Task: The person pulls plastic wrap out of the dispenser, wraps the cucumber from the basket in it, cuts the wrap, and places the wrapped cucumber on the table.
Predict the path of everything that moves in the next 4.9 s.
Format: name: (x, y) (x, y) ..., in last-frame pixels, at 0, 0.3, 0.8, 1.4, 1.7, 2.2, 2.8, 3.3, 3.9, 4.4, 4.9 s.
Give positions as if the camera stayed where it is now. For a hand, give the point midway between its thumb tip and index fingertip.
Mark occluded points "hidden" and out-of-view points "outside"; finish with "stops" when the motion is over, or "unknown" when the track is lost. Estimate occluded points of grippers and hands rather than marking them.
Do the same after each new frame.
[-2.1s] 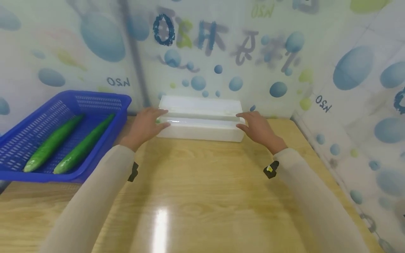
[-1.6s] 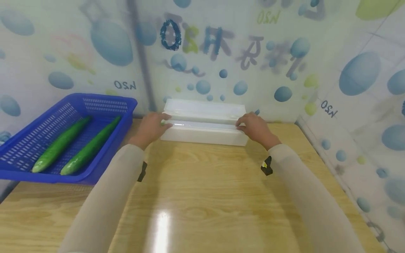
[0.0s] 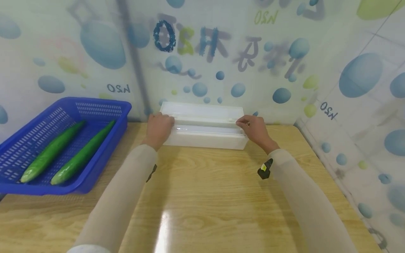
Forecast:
clear plastic wrap sheet: (206, 129) (206, 128) (205, 126) (205, 123) (204, 122) (203, 120) (204, 115) (204, 110) (204, 103) (205, 99) (205, 96)
left hand: (168, 125) (166, 124) (163, 122) (166, 115) (166, 112) (162, 108) (159, 97) (159, 84) (157, 71) (154, 63) (152, 55)
right hand: (234, 124) (234, 123) (235, 122) (237, 116) (237, 113) (240, 107) (243, 98) (248, 88) (251, 73) (256, 65) (260, 57)

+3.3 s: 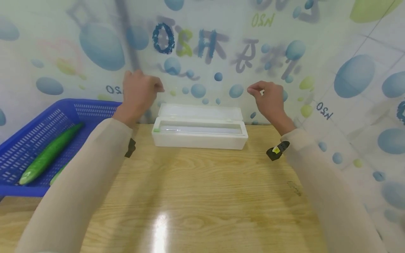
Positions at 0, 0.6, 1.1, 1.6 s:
clear plastic wrap sheet: (203, 110) (204, 104) (204, 100) (204, 97)
left hand: (158, 86) (156, 73) (154, 65) (151, 56)
right hand: (246, 89) (249, 75) (253, 66) (257, 59)

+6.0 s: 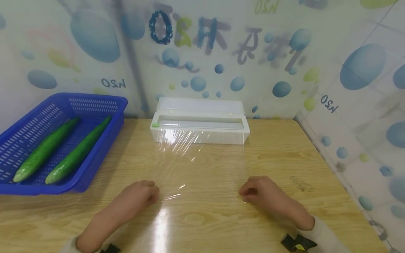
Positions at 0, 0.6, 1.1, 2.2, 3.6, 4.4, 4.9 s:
left hand: (149, 200) (150, 201) (148, 202) (112, 146) (80, 123) (84, 131) unknown

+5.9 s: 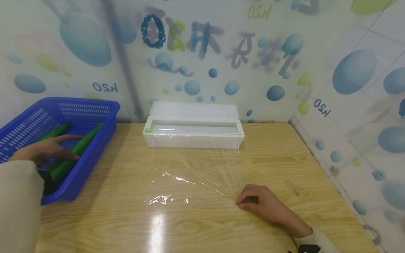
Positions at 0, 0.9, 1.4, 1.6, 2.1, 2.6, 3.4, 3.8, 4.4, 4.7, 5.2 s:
green cucumber: (73, 155) (72, 148) (75, 132) (80, 125) (98, 116) (119, 117) (155, 138) (171, 146) (186, 158) (193, 167) (197, 174)
clear plastic wrap sheet: (195, 169) (195, 170) (195, 170) (195, 170) (195, 171) (195, 170) (195, 171) (195, 170) (195, 172) (197, 177) (206, 164)
left hand: (74, 148) (80, 138) (84, 122) (90, 115) (105, 110) (124, 114) (156, 137) (171, 146) (186, 159) (192, 167) (196, 175)

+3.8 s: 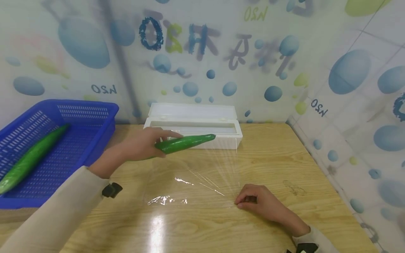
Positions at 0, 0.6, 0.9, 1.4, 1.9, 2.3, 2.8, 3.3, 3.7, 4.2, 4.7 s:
green cucumber: (169, 146) (184, 159) (192, 167) (195, 174) (195, 177) (195, 182) stops
clear plastic wrap sheet: (194, 171) (194, 173) (195, 177) (204, 165) (203, 166) (206, 169) (203, 170) (198, 169) (194, 169) stops
left hand: (170, 147) (185, 160) (191, 168) (195, 176) (194, 179) (194, 184) (189, 181) (184, 178) (168, 176) (146, 208) (144, 209)

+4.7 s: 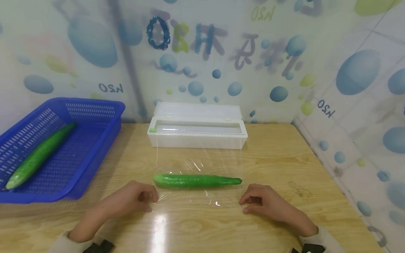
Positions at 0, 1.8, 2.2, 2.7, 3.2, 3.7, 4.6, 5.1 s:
left hand: (150, 207) (152, 192) (153, 186) (155, 180) (153, 179) (153, 178) (153, 177) (154, 173)

